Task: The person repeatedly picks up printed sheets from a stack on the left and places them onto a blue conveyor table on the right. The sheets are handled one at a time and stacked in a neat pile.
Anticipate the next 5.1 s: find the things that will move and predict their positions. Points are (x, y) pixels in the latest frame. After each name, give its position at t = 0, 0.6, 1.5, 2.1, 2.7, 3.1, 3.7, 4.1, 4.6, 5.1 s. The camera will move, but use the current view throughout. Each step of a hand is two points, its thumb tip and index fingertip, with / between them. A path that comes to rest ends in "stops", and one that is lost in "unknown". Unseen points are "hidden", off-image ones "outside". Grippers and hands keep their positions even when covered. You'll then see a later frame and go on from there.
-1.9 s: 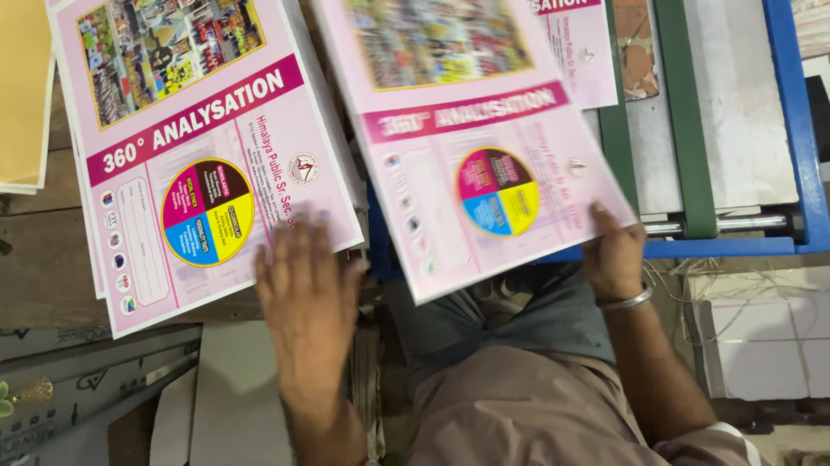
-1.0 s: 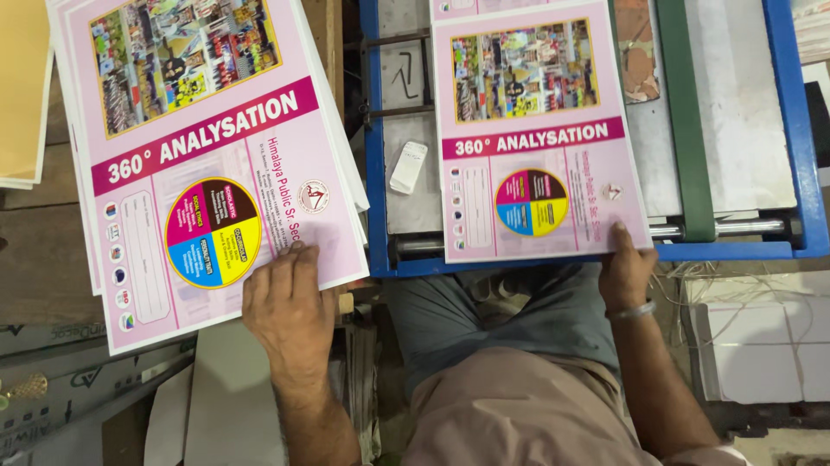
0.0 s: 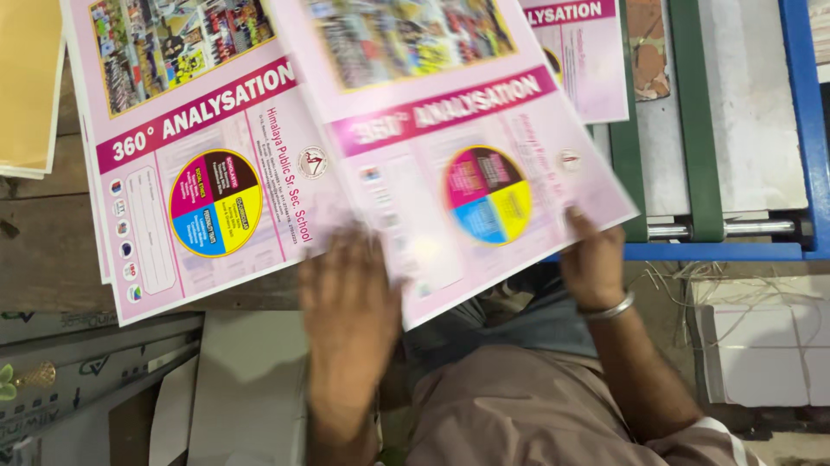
pink printed sheet: (444, 113) (546, 180) (527, 16) (527, 16) (527, 16) hidden hidden hidden hidden hidden
pink printed sheet: (207, 113) (210, 124) (211, 130) (366, 140) (544, 163) (539, 126) (528, 19) (528, 19) (528, 19) hidden
pink printed sheet: hidden hidden hidden (174, 137) (206, 120) (215, 129) (247, 135) (399, 139) (557, 162) (540, 124)
pink printed sheet: hidden hidden hidden hidden hidden hidden (106, 159) (106, 159) (206, 118) (217, 124)
left hand: (408, 282)/(372, 236) (326, 267)/(317, 235) (313, 279)/(305, 239) (479, 320)/(460, 272) (326, 250)/(311, 232) (319, 269)/(316, 240) (367, 274)/(367, 259) (427, 292)/(401, 245) (342, 250)/(323, 222) (345, 266)/(331, 231)
right hand: (571, 210)/(575, 187) (619, 280)/(627, 263) (604, 208)/(596, 203) (517, 235)/(512, 205) (626, 254)/(638, 236) (612, 212)/(618, 199) (531, 248)/(508, 226) (551, 220)/(545, 194) (636, 255)/(645, 235) (615, 210)/(619, 196)

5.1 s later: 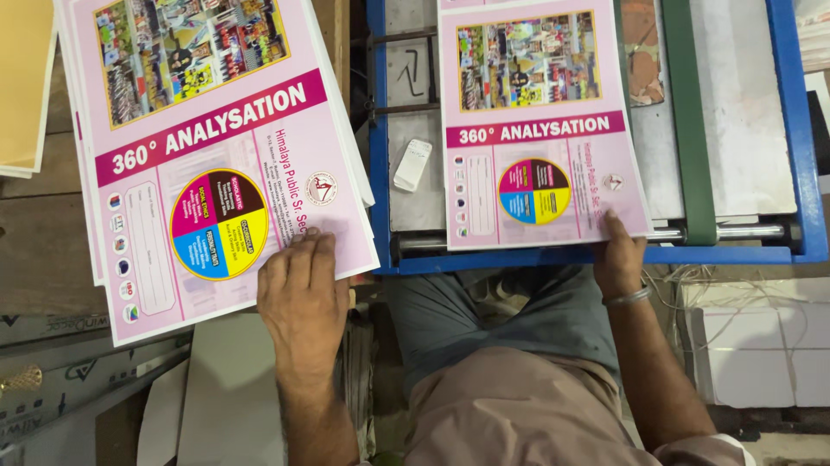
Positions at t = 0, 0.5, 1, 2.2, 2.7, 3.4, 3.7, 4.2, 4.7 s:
pink printed sheet: (536, 129) (515, 72) hidden hidden hidden hidden hidden hidden hidden
pink printed sheet: (211, 129) (267, 138) (512, 112) (523, 75) (523, 75) (523, 75) (523, 75) hidden hidden
pink printed sheet: hidden (108, 160) (108, 160) (203, 130) (353, 133) (544, 169) (540, 154) (516, 22) (516, 22)
pink printed sheet: hidden hidden hidden (339, 199) (339, 199) (198, 115) (208, 120) (211, 126) (301, 126)
left hand: (340, 271)/(326, 237) (393, 284)/(388, 239) (365, 247)/(335, 205) (292, 277)/(286, 241) (493, 314)/(475, 263) (335, 249)/(322, 224) (327, 257)/(318, 228) (326, 272)/(315, 235) (438, 282)/(436, 234)
right hand: (610, 216)/(614, 201) (522, 257)/(502, 231) (613, 210)/(625, 187) (592, 225)/(583, 219) (519, 243)/(503, 225) (639, 271)/(645, 257) (626, 256)/(629, 242) (626, 206)/(653, 200) (512, 275)/(486, 240)

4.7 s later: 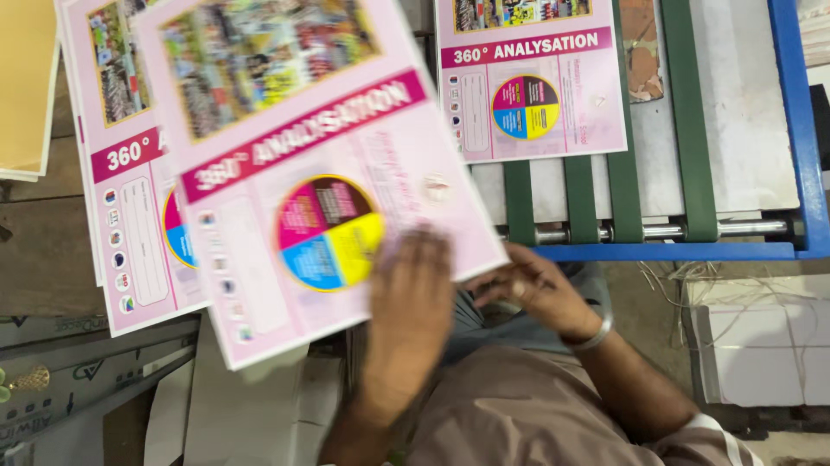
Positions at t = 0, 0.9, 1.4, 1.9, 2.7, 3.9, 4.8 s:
pink printed sheet: (303, 136) (539, 173) (540, 113) (500, 34) (500, 34) hidden hidden
pink printed sheet: (130, 153) (207, 130) (218, 130) (210, 131) (546, 141) (487, 35) (487, 35)
pink printed sheet: hidden hidden hidden (108, 235) (207, 125) (200, 132) (555, 145)
pink printed sheet: hidden hidden hidden hidden hidden (324, 172) (212, 126)
left hand: (442, 287)/(440, 239) (321, 260)/(317, 230) (337, 278)/(323, 232) (287, 290)/(272, 249) (335, 258)/(320, 234) (276, 262)/(262, 230) (330, 255)/(328, 228)
right hand: (516, 280)/(491, 244) (634, 269)/(635, 259) (620, 204)/(620, 194) (557, 239)/(544, 222) (632, 229)/(649, 205) (563, 221)/(549, 210) (633, 238)/(645, 214)

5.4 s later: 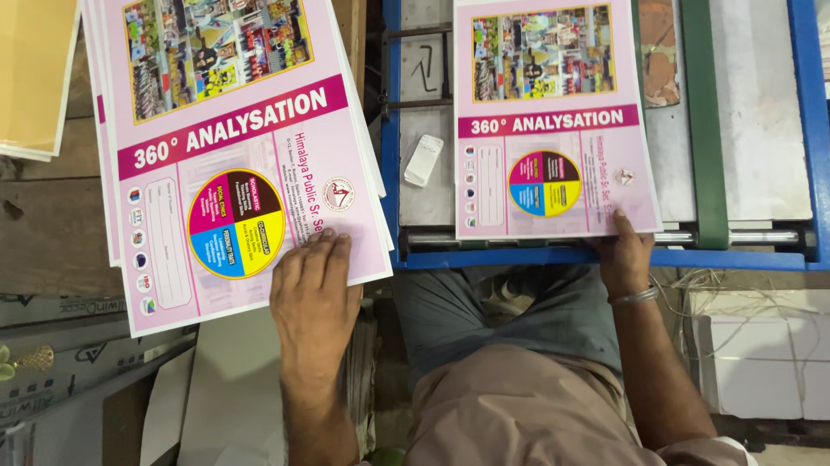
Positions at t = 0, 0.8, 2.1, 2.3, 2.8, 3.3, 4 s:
pink printed sheet: (549, 122) (558, 29) hidden hidden hidden hidden hidden
pink printed sheet: (232, 127) (398, 125) (544, 99) (544, 99) (544, 99) (544, 99) hidden
pink printed sheet: hidden (206, 127) (228, 127) (233, 125) (432, 120) (556, 170) (547, 119)
pink printed sheet: hidden hidden hidden (130, 245) (130, 245) (222, 122) (228, 129)
left hand: (349, 275)/(342, 236) (460, 303)/(441, 256) (297, 280)/(288, 235) (311, 280)/(303, 239) (426, 295)/(401, 253) (346, 258)/(341, 235) (348, 269)/(339, 239)
right hand: (619, 213)/(615, 207) (546, 233)/(542, 211) (606, 225)/(597, 220) (566, 243)/(554, 230) (566, 221)/(568, 195) (630, 266)/(642, 248) (618, 207)/(620, 192)

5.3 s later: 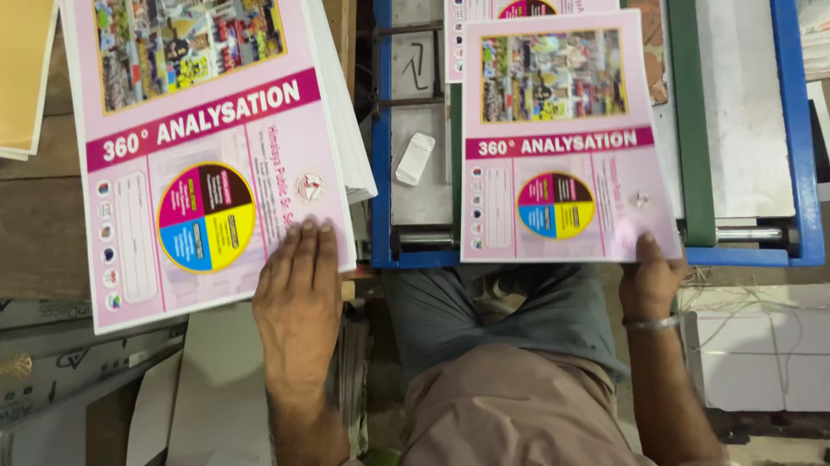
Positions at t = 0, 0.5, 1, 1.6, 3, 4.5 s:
pink printed sheet: (559, 142) (550, 141) (528, 62) (528, 62) hidden hidden
pink printed sheet: (204, 120) (206, 129) (201, 135) (382, 126) (534, 87) (534, 87)
pink printed sheet: hidden hidden (333, 242) (333, 242) (189, 131) (544, 144)
pink printed sheet: hidden hidden hidden hidden (303, 194) (210, 115)
left hand: (333, 258)/(324, 226) (322, 267)/(316, 230) (283, 282)/(280, 240) (450, 301)/(423, 255) (245, 273)/(237, 235) (325, 256)/(318, 222)
right hand: (643, 236)/(650, 217) (623, 236)/(624, 227) (590, 223)/(582, 214) (534, 234)/(527, 212) (594, 219)/(592, 208) (622, 236)/(628, 219)

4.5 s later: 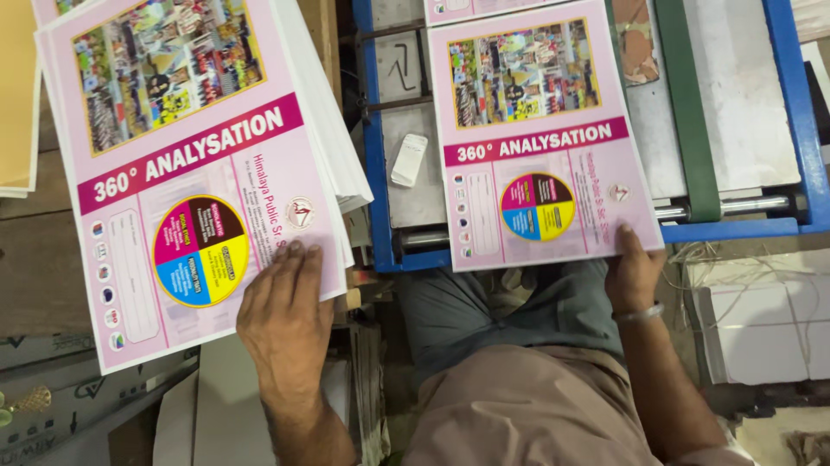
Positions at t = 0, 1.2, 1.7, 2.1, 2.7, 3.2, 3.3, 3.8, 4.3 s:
pink printed sheet: (536, 142) (500, 25) (500, 25) (500, 25) hidden hidden hidden hidden hidden
pink printed sheet: (192, 154) (330, 277) (534, 199) (543, 122) (504, 6) stops
pink printed sheet: hidden (153, 178) (166, 148) (178, 135) (138, 175) (336, 107) (378, 100) (548, 133) (524, 115)
pink printed sheet: hidden hidden hidden hidden (149, 171) (149, 171) (149, 171) (165, 148) (151, 151)
left hand: (324, 276)/(313, 243) (425, 313)/(396, 272) (297, 258)/(294, 237) (298, 266)/(291, 227) (239, 325)/(220, 284) (481, 295)/(458, 249) (427, 297)/(392, 261) (304, 276)/(298, 255) (304, 279)/(291, 253)
right hand: (623, 228)/(628, 210) (544, 221)/(551, 186) (625, 252)/(634, 233) (607, 208)/(613, 195) (569, 196)/(563, 187) (505, 222)/(493, 200) (546, 193)/(536, 180) (642, 222)/(644, 205) (615, 198)/(625, 196)

